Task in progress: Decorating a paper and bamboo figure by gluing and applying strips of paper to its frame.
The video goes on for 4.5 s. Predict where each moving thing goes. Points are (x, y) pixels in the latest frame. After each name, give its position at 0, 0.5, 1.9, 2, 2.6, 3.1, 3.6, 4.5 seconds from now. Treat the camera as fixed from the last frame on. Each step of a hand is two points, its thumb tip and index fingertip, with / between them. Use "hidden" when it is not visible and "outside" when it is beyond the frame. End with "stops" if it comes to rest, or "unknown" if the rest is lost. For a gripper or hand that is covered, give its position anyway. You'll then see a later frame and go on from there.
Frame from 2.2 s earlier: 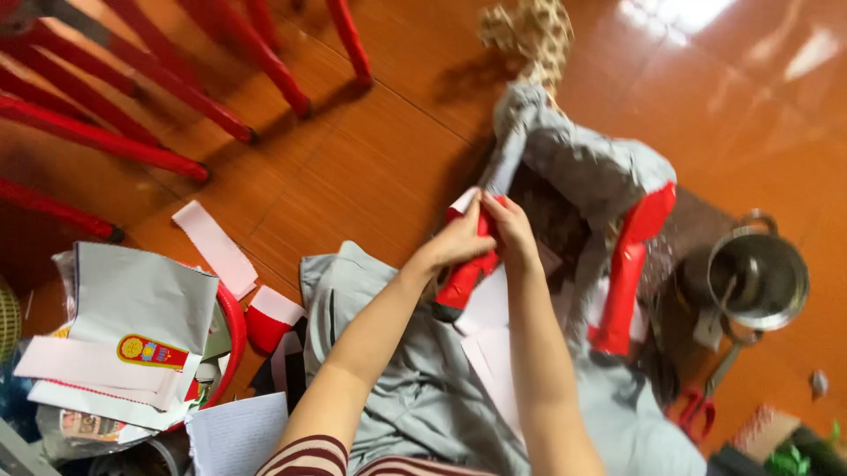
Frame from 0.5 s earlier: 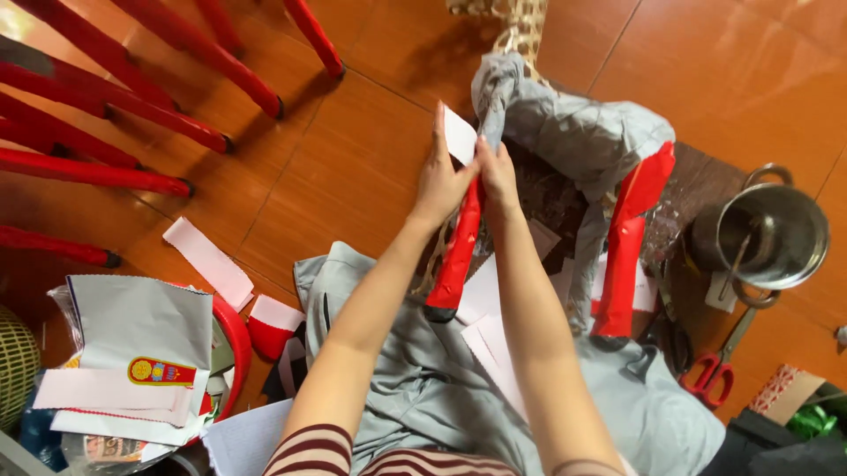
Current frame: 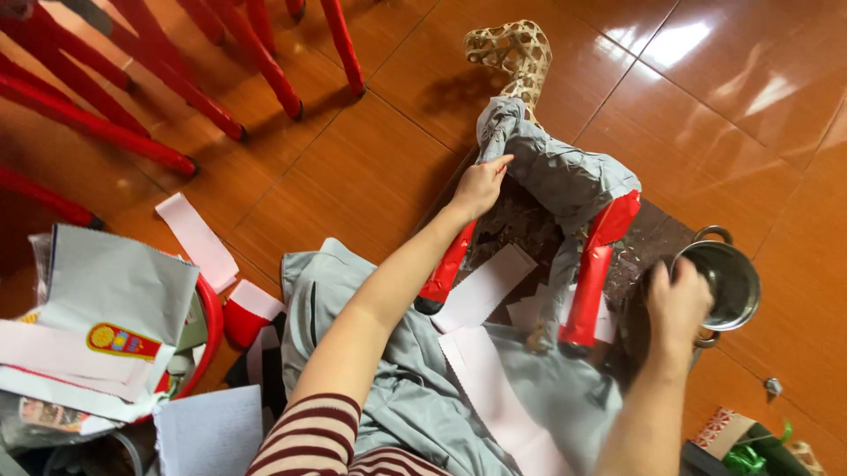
paper-covered bamboo horse figure: (562, 178) (565, 169) (575, 180) (575, 179) (569, 170) (571, 166) (567, 176) (591, 175)
wooden glue stick: (716, 299) (719, 296) (648, 270) (739, 278) (713, 311) stops
short red paper strip with white back: hidden hidden (497, 172) (503, 168) (508, 185) (508, 171) (482, 187) (542, 187)
left hand: (505, 168)/(510, 157) (502, 161)/(507, 151) (486, 195)/(507, 155) (494, 190)/(507, 146) (501, 143)/(514, 146) (505, 180)/(488, 158) (495, 217)/(470, 164) (406, 275)/(416, 261)
right hand: (660, 261)/(674, 261) (721, 336)/(726, 323) (663, 277)/(659, 250) (733, 322)/(738, 308) (506, 200)/(502, 204) (515, 187)/(513, 191) (491, 164)/(489, 163) (522, 292)/(520, 262)

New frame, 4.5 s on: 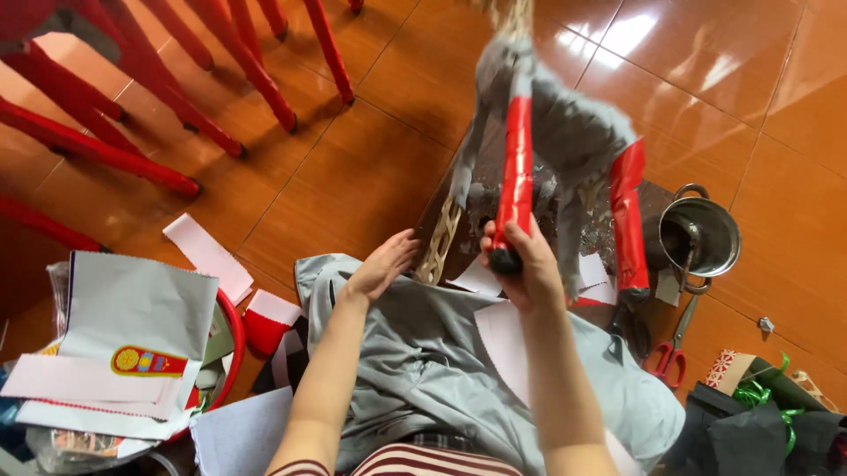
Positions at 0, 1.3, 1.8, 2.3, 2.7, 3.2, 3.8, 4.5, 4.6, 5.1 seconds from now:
paper-covered bamboo horse figure: (562, 130) (445, 83) (440, 94) stops
black paper square: (748, 443) (748, 443) (748, 443) (748, 443) (748, 443) (748, 443) (779, 436) (522, 339) (515, 343) (512, 338)
left hand: (404, 243)/(412, 232) (443, 208)/(458, 211) (458, 413)/(455, 418) (412, 233)/(430, 237) (455, 231)/(462, 216) (456, 325)/(463, 324) (460, 331)/(466, 326) (488, 362)/(484, 354) (499, 458)/(463, 418) outside
right hand: (511, 226)/(507, 206) (434, 324)/(433, 335) (526, 397)/(530, 390) (577, 396)/(610, 371) (579, 392)/(599, 368) (694, 405)/(732, 398) (731, 426)/(740, 426) (546, 342)/(545, 335) (543, 336)/(541, 332) (540, 329)/(532, 322)

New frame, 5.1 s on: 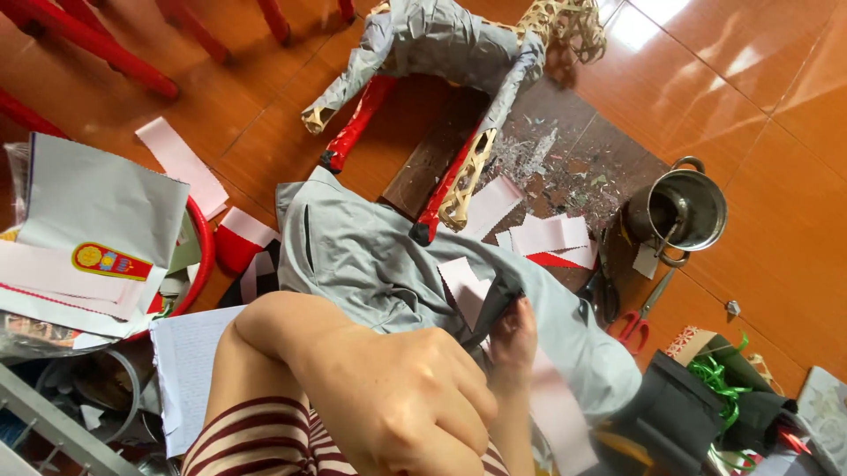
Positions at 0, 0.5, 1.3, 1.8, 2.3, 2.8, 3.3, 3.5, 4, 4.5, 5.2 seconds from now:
black paper square: (495, 304) (495, 301) (503, 297) (498, 304) (498, 301) (498, 303) (458, 318) (463, 311) (432, 302) (459, 274) (457, 248)
left hand: outside/(419, 440) outside/(435, 456) (448, 419)/(409, 380) (422, 156)/(391, 181) (409, 144)/(410, 139) (411, 140)/(414, 113) (446, 285)/(465, 255) (444, 307)/(468, 277) (435, 270)/(445, 255) (394, 239)/(402, 252) (429, 239)/(447, 235)
right hand: (523, 300)/(517, 293) (520, 297)/(513, 291) (524, 298)/(514, 290) (523, 295)/(513, 287) (524, 294)/(515, 287) (524, 297)/(515, 290) (464, 313)/(458, 301) (487, 294)/(471, 290) (477, 298)/(476, 278) (496, 291)/(499, 280) (499, 290)/(495, 281)

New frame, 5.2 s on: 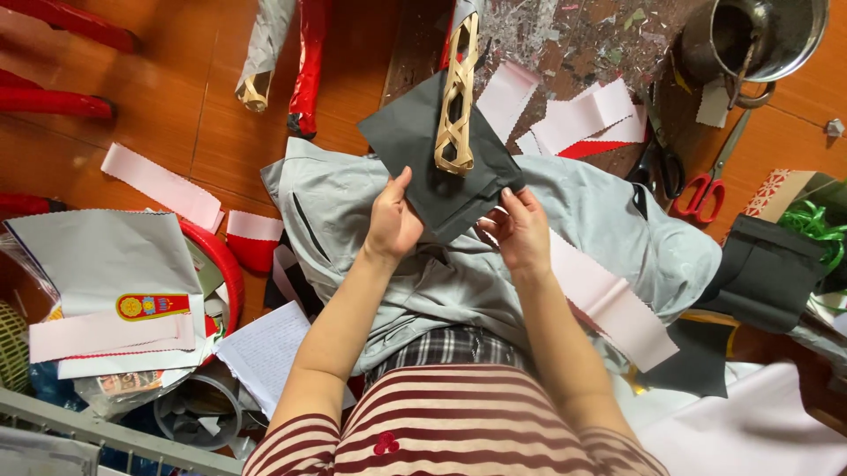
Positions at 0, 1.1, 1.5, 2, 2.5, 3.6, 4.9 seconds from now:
paper-covered bamboo horse figure: (457, 33) (457, 33) (461, 28) (448, 26) outside (447, 66) outside
black paper square: (443, 161) (435, 153) (448, 155) (469, 167) (464, 143) (450, 139) (431, 129)
left hand: (406, 168)/(425, 152) (445, 179)/(431, 150) (441, 143)/(439, 128) (466, 132)/(447, 104) (464, 110)/(461, 100) (470, 117)/(461, 91) (447, 102)/(440, 98)
right hand: (506, 191)/(499, 181) (467, 153)/(476, 151) (459, 140)/(468, 130) (509, 119)/(494, 127) (468, 145)/(468, 150) (472, 138)/(473, 113) outside

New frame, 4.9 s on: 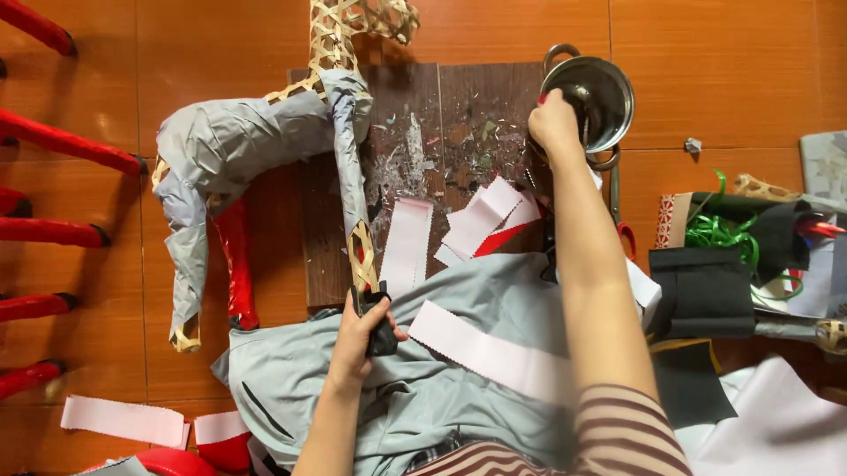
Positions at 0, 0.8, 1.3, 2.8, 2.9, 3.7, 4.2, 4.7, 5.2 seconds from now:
paper-covered bamboo horse figure: (258, 135) (265, 167) (351, 228) (380, 239) (380, 238) (372, 211) (289, 190) (278, 184) (253, 163)
black paper square: (379, 324) (377, 337) hidden hidden hidden (407, 342) (395, 341) (383, 341) hidden
long red paper strip with white back: (503, 360) (539, 324) (493, 319) (511, 288) (510, 283) (377, 281) (423, 170) (450, 265) (453, 275)
left hand: (385, 298)/(380, 292) (355, 295)/(377, 291) (354, 333)/(363, 330) (412, 333)/(390, 301) (413, 331)/(389, 300) (355, 315)/(289, 299) (478, 263)/(485, 212) (395, 296)/(366, 263) (395, 300)/(340, 261)
right hand: (545, 106)/(548, 102) (385, 333)/(366, 324) (395, 375)/(373, 353) (444, 339)/(435, 357) (429, 334)/(422, 330) (385, 288)/(377, 294) (398, 282)/(405, 280) (419, 283)/(420, 300) (343, 192)/(344, 167)

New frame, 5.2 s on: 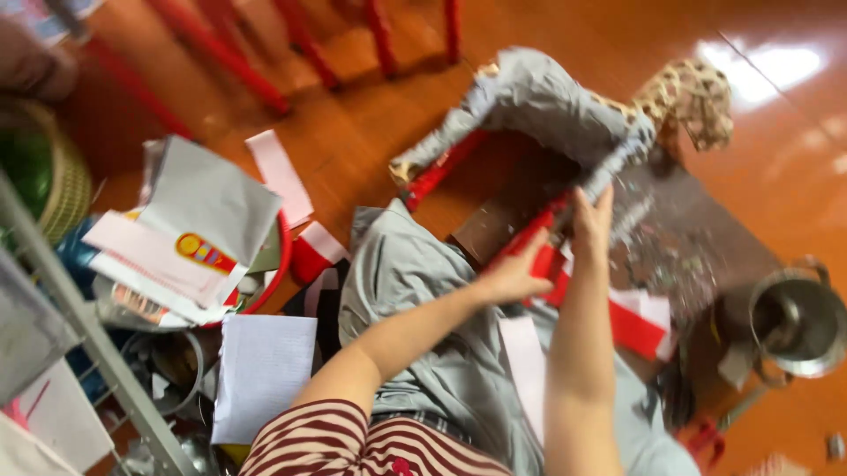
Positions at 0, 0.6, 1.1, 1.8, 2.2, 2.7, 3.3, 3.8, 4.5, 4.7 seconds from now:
paper-covered bamboo horse figure: (562, 112) (553, 106) (582, 119) (588, 140) (608, 123) (603, 126) (597, 127) (604, 117) (632, 132) (636, 122)
black paper square: hidden hidden hidden hidden (517, 309) (517, 327) (501, 317) (498, 309) (506, 342) (520, 333)
long red paper strip with white back: (609, 315) (615, 309) (594, 310) (678, 278) (644, 270) (555, 221) (672, 205) (609, 254) (614, 162) (578, 281)
left hand: (547, 287)/(536, 226) (549, 276)/(544, 221) (566, 309)/(552, 241) (652, 298)/(694, 267) (579, 271)/(572, 223) (578, 297)/(571, 229) (627, 253)/(662, 221) (586, 251)/(587, 216) (631, 193)/(646, 136) (696, 223)/(739, 170)
right hand: (582, 186)/(598, 172) (566, 249)/(554, 259) (576, 245)/(563, 238) (603, 287)/(598, 283) (580, 282)/(569, 286) (592, 232)/(575, 228) (598, 251)/(583, 250) (592, 262)/(572, 265) (619, 229)/(619, 220) (612, 234)/(633, 233)

